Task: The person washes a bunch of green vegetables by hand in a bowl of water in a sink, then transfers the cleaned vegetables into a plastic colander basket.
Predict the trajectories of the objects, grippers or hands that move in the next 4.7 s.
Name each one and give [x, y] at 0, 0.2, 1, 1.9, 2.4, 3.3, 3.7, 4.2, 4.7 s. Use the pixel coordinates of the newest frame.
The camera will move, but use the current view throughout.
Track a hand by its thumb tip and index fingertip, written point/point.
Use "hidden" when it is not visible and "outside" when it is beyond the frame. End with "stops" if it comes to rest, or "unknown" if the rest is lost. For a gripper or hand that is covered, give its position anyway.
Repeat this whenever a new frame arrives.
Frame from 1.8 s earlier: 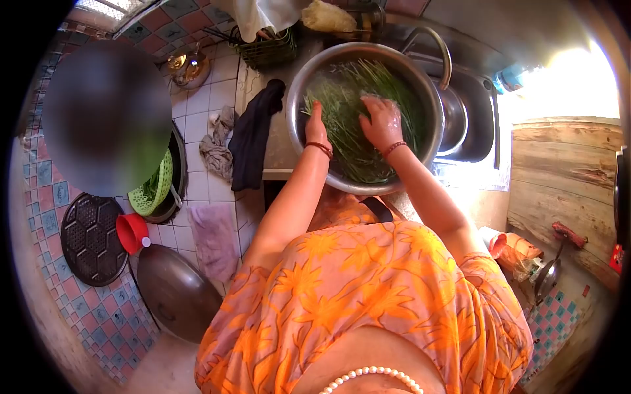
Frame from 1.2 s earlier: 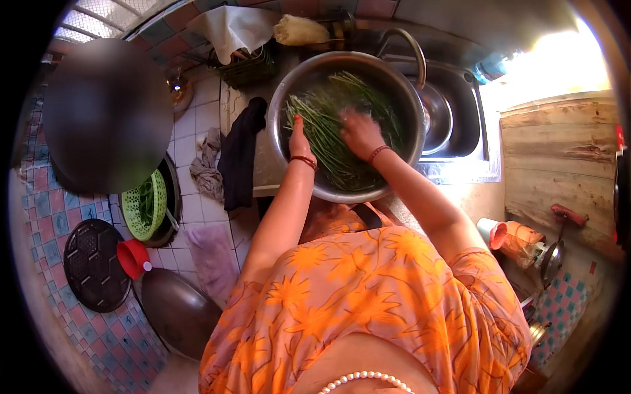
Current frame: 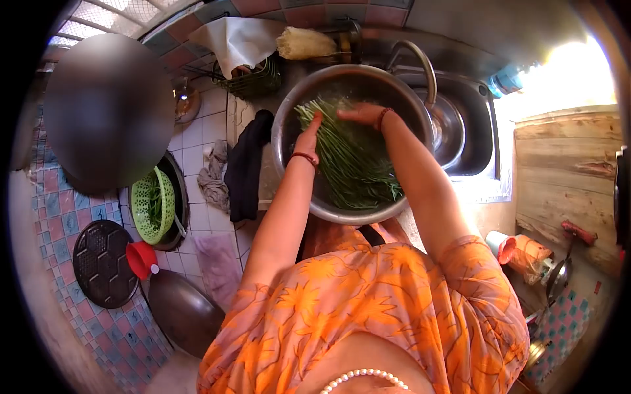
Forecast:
bunch of green chives: [340, 153] [344, 154] [403, 184] [348, 141] [345, 153] [347, 145] [346, 140] [348, 146] [353, 143]
left hand: [317, 113]/[317, 124] [333, 125]/[330, 118] [435, 129]/[415, 54] [329, 126]/[318, 133] [317, 133]/[305, 134] [311, 138]/[311, 144] [318, 137]/[314, 143] [318, 136]/[316, 145] [331, 157]/[329, 159]
right hand: [337, 116]/[342, 114] [339, 140]/[330, 118] [403, 158]/[363, 34] [359, 116]/[359, 107] [352, 122]/[351, 105] [351, 139]/[350, 126] [346, 126]/[355, 126] [356, 128]/[360, 125] [372, 143]/[370, 146]

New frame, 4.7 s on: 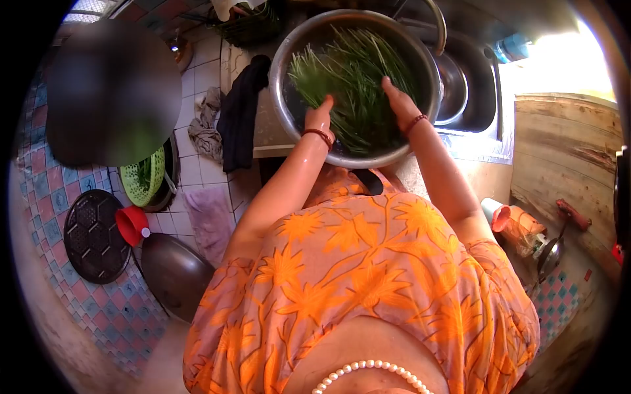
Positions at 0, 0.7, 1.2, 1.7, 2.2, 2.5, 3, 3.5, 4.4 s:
bunch of green chives: [355, 87] [368, 81] [369, 82] [368, 81] [355, 87] [350, 90] [350, 87] [358, 75] [354, 84]
left hand: [331, 101]/[329, 104] [343, 109]/[333, 93] [363, 119]/[359, 117] [352, 111]/[347, 110] [290, 104]/[292, 102] [264, 158]/[263, 158] [256, 213]/[253, 202] [262, 89]/[299, 81] [322, 86]/[322, 92]
right hand: [376, 86]/[373, 91] [381, 85]/[360, 88] [374, 89]/[359, 93] [364, 106]/[358, 97] [366, 98]/[355, 99] [365, 99]/[355, 101] [362, 104]/[373, 86] [345, 107]/[347, 83] [357, 88]/[362, 65]

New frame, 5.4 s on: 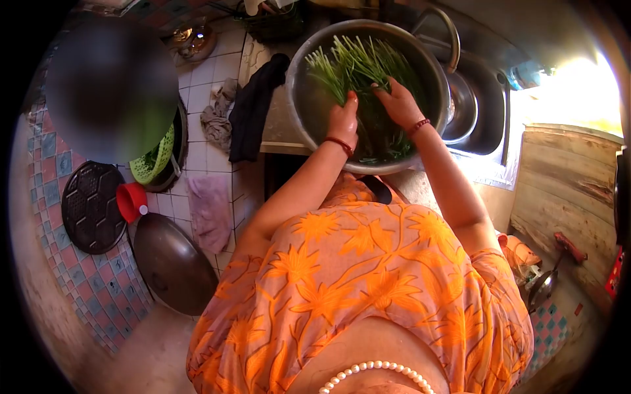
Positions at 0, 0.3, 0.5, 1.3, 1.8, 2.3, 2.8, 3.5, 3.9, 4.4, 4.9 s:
bunch of green chives: [367, 87] [369, 82] [372, 87] [370, 88] [362, 97] [358, 99] [356, 101] [359, 107] [361, 106] [359, 111] [364, 102]
left hand: [352, 94]/[356, 94] [336, 102]/[339, 99] [330, 102]/[330, 99] [331, 89]/[329, 98] [332, 88]/[328, 98] [329, 89]/[327, 96] [328, 88]/[321, 100] [331, 53]/[332, 59] [334, 57]/[336, 67] [335, 53]/[337, 63] [351, 71]/[327, 67]
right hand: [374, 89]/[376, 77] [366, 103]/[356, 86] [351, 113]/[340, 102] [357, 114]/[349, 96] [383, 95]/[377, 81] [377, 105]/[367, 93] [384, 112]/[377, 94] [341, 55]/[346, 55] [357, 52]/[361, 54] [350, 58]/[355, 53] [365, 74]/[377, 47]

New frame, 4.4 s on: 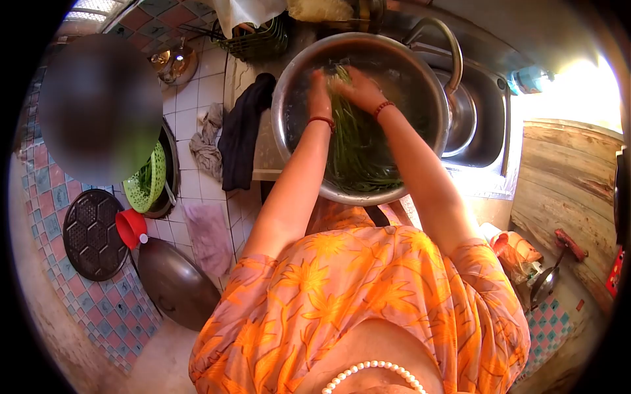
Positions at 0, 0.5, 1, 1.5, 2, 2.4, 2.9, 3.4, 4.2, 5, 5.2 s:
bunch of green chives: [351, 134] [356, 125] [355, 127] [347, 124] [352, 117] [356, 118] [356, 116] [358, 129] [356, 122] [376, 122] [371, 122]
left hand: [323, 73]/[326, 81] [340, 92]/[315, 87] [338, 92]/[325, 93] [311, 98]/[317, 98] [332, 107]/[324, 106] [336, 105]/[328, 106] [335, 105]/[327, 108] [313, 108]/[325, 111] [326, 112]/[317, 119] [334, 124]/[315, 105] [361, 105]/[340, 88]
right hand: [338, 78]/[344, 70] [356, 95]/[368, 62] [362, 91]/[379, 67] [349, 100]/[356, 76] [354, 88]/[364, 84] [361, 89]/[368, 86] [354, 97]/[366, 87] [380, 101]/[377, 90] [364, 104]/[374, 91] [346, 144]/[340, 126] [399, 100]/[401, 85]

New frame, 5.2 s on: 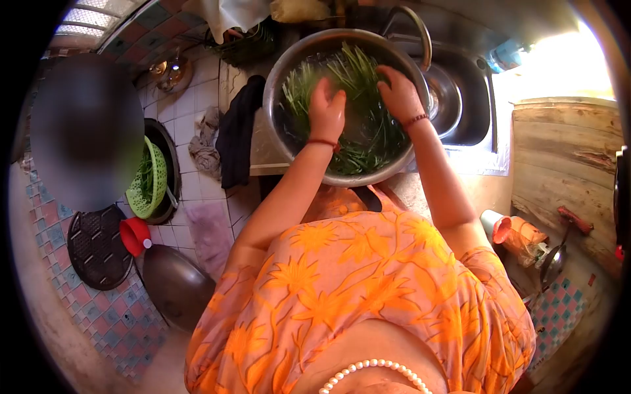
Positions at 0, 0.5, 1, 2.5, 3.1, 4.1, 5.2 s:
bunch of green chives: [355, 106] [351, 104] [345, 101] [335, 106] [337, 104] [347, 108] [401, 80]
left hand: [343, 91]/[323, 79] [346, 85]/[335, 89] [361, 92]/[344, 93] [348, 97]/[334, 95] [334, 136]/[326, 111] [331, 90]/[335, 96] [411, 79]/[417, 51]
right hand: [378, 83]/[378, 70] [371, 75]/[378, 77] [373, 83]/[376, 78] [368, 99]/[365, 82] [357, 112]/[348, 99] [350, 91]/[345, 92] [375, 101]/[374, 30]

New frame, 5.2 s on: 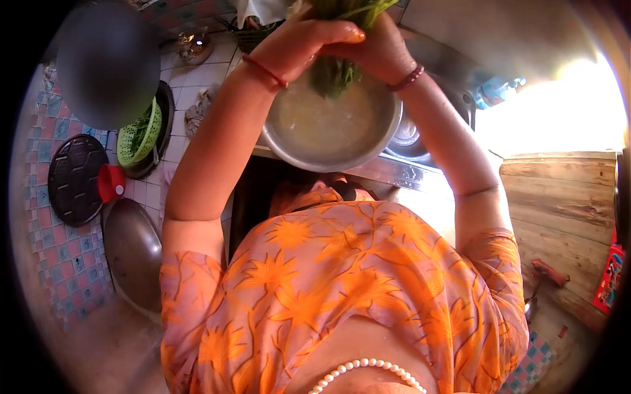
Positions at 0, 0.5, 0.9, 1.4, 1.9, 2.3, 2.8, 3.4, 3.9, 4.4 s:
bunch of green chives: [340, 34] [361, 28] [364, 16] [244, 47] [344, 41] [316, 43] [328, 10] [210, 33] [243, 27] [281, 26]
green plastic colander basket: [139, 132] [139, 132] [139, 132] [139, 132] [133, 126] [129, 88] [212, 58] [261, 63] [272, 71] [269, 53]
left hand: [345, 32]/[357, 21] [313, 47]/[327, 23] [246, 99]/[256, 84] [137, 145]/[155, 147] [143, 142]/[144, 137] [135, 133]/[137, 123] [192, 117]/[198, 107] [228, 119]/[238, 104] [223, 118]/[229, 107] [201, 78]/[211, 74]
right hand: [319, 44]/[325, 3] [334, 21]/[349, 4] [346, 21]/[351, 5] [237, 25]/[242, 15] [342, 20]/[346, 20] [312, 32]/[308, 30] [311, 6]/outside [226, 41]/[224, 8] [234, 55]/[256, 8] [241, 3]/outside

